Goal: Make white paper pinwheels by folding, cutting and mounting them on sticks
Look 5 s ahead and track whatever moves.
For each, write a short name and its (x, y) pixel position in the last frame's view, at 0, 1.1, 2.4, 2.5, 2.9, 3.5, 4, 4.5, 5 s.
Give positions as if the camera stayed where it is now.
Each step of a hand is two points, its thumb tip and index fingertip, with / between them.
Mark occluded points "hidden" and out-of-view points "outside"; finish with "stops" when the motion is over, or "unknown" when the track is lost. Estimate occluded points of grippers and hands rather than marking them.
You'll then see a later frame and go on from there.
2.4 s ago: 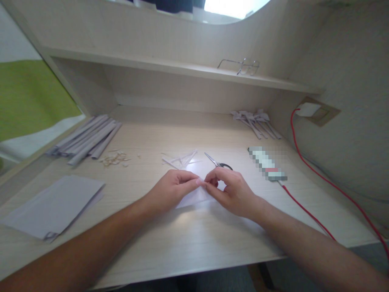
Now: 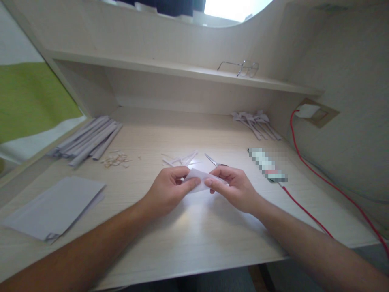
folded white paper: (199, 180) (202, 167) (204, 166) (204, 167) (202, 173) (194, 183) (193, 186) (207, 189) (202, 183)
left hand: (200, 180)/(200, 187) (196, 173)/(191, 179) (204, 187)/(200, 196) (204, 187)/(200, 196) (205, 194)/(200, 201) (195, 169)/(192, 182) (199, 176)/(193, 187) (199, 192)/(191, 198) (189, 166)/(184, 181)
right hand: (206, 180)/(209, 188) (212, 171)/(214, 177) (206, 182)/(206, 183) (207, 178)/(208, 185) (221, 162)/(221, 174) (218, 169)/(219, 181) (208, 178)/(214, 189) (206, 181)/(211, 189) (208, 177)/(214, 191)

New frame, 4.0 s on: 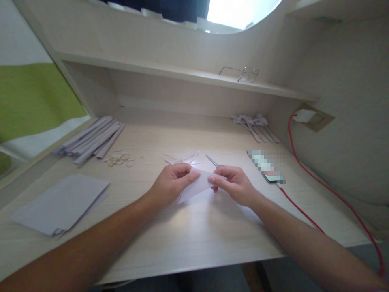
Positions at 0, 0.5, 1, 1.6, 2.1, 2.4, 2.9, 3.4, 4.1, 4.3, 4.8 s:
folded white paper: (195, 185) (208, 188) (204, 182) (201, 183) (201, 187) (203, 188) (189, 162) (179, 155) (192, 163) (194, 164) (189, 166)
black-handled scissors: (216, 165) (216, 165) (216, 165) (216, 165) (216, 165) (216, 165) (220, 168) (214, 162) (225, 161) (217, 169) (219, 167)
left hand: (201, 175)/(196, 186) (201, 191)/(193, 197) (192, 166)/(187, 180) (207, 188)/(202, 195) (207, 198)/(204, 200) (205, 189)/(197, 198) (198, 168)/(192, 183) (192, 163)/(190, 170) (203, 169)/(194, 178) (206, 173)/(199, 181) (200, 176)/(194, 187)
right hand: (210, 178)/(215, 188) (208, 180)/(212, 188) (210, 176)/(216, 190) (210, 174)/(213, 187) (210, 179)/(211, 188) (212, 176)/(213, 184) (226, 175)/(228, 175) (220, 168)/(218, 172) (214, 174)/(220, 171) (209, 187)/(217, 175) (211, 183)/(219, 176)

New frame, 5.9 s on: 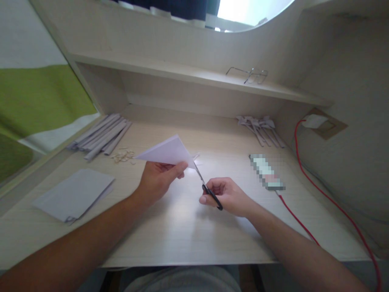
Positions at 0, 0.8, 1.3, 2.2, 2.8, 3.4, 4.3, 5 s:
folded white paper: (170, 152) (169, 155) (168, 156) (171, 158) (176, 161) (180, 165) (180, 165) (190, 174)
black-handled scissors: (204, 184) (204, 184) (204, 185) (205, 185) (205, 185) (206, 183) (214, 172) (218, 166)
left hand: (187, 165)/(182, 171) (189, 166)/(183, 172) (188, 166)/(180, 174) (184, 164)/(180, 177) (188, 167)/(184, 176) (191, 172)/(186, 183) (191, 171)/(187, 180) (198, 186)/(192, 190)
right hand: (198, 205)/(206, 200) (198, 204)/(208, 200) (198, 202)/(211, 200) (197, 200)/(211, 199) (198, 199)/(212, 199) (198, 197)/(213, 200) (207, 182)/(214, 185) (209, 178)/(206, 177)

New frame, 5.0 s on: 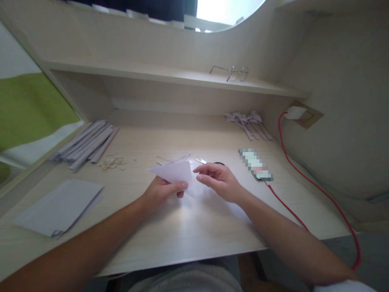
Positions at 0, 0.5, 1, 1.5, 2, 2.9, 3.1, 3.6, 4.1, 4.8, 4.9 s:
folded white paper: (179, 174) (173, 168) (184, 177) (188, 184) (182, 193) (184, 197) (187, 192) (177, 183) (176, 183) (174, 180) (173, 178)
black-handled scissors: (208, 164) (208, 164) (208, 164) (208, 164) (208, 164) (208, 164) (208, 164) (211, 167) (208, 164) (200, 162) (199, 164)
left hand: (188, 185)/(182, 189) (184, 179)/(178, 180) (180, 169)/(177, 186) (174, 167)/(171, 185) (175, 167)/(174, 179) (187, 178)/(181, 191) (189, 181)/(182, 193) (180, 171)/(179, 180) (181, 169)/(175, 180) (176, 165)/(171, 176) (175, 164)/(170, 176)
right hand: (198, 175)/(196, 175) (195, 163)/(195, 152) (191, 172)/(196, 175) (194, 172)/(198, 178) (187, 186)/(193, 192) (191, 180)/(193, 183) (192, 175)/(194, 180) (219, 168)/(219, 168) (217, 167)/(216, 169) (202, 167)/(201, 174) (200, 166)/(199, 176)

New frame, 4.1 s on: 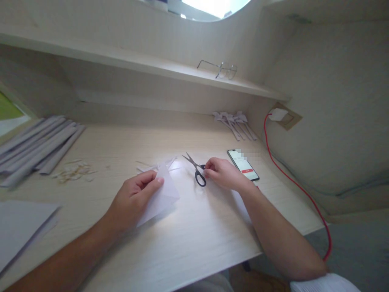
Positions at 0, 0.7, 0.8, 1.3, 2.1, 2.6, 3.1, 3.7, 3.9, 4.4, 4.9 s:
folded white paper: (160, 195) (158, 193) (156, 191) (154, 188) (152, 187) (157, 193) (156, 193) (159, 197) (161, 199) (163, 202) (164, 203)
black-handled scissors: (197, 168) (188, 170) (187, 172) (181, 172) (181, 180) (176, 193) (175, 193) (175, 194) (176, 193) stops
left hand: (166, 178)/(159, 191) (160, 175)/(154, 188) (158, 174)/(152, 188) (153, 172)/(146, 187) (153, 173)/(147, 188) (156, 177)/(153, 190) (155, 177)/(150, 191) (160, 180)/(152, 196) (162, 182)/(153, 198) (165, 185)/(151, 203) (167, 186)/(151, 203)
right hand: (206, 171)/(205, 173) (191, 176)/(190, 182) (189, 174)/(187, 185) (188, 192)/(179, 183) (175, 202)/(186, 195) (169, 215)/(182, 207) (168, 214)/(184, 207) (167, 215)/(184, 206) (168, 216)/(186, 206) (167, 213)/(185, 205) (168, 210)/(187, 205)

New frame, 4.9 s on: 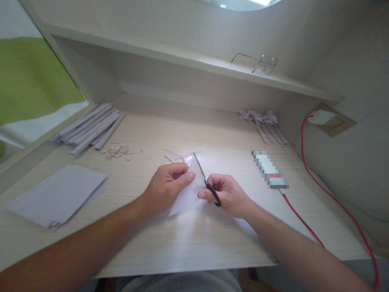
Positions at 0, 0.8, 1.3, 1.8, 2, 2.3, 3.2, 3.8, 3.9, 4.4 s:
folded white paper: (191, 189) (197, 180) (196, 180) (197, 178) (197, 178) (196, 176) (206, 166) (204, 185) (205, 186) (208, 181)
black-handled scissors: (206, 181) (220, 163) (219, 162) (221, 163) stops
left hand: (195, 174)/(180, 187) (196, 171)/(185, 185) (194, 169)/(185, 183) (193, 168)/(185, 183) (191, 167)/(185, 183) (189, 164)/(185, 180) (194, 167)/(197, 174) (197, 174)/(197, 177) (197, 174)/(197, 177) (199, 185)/(205, 179)
right hand: (196, 196)/(211, 196) (216, 170)/(227, 169) (217, 168)/(226, 168) (220, 169)/(225, 168) (220, 169)/(225, 168) (222, 170)/(224, 169) (209, 179)/(209, 180) (206, 183)/(209, 189) (208, 185)/(210, 190) (206, 180)/(205, 181)

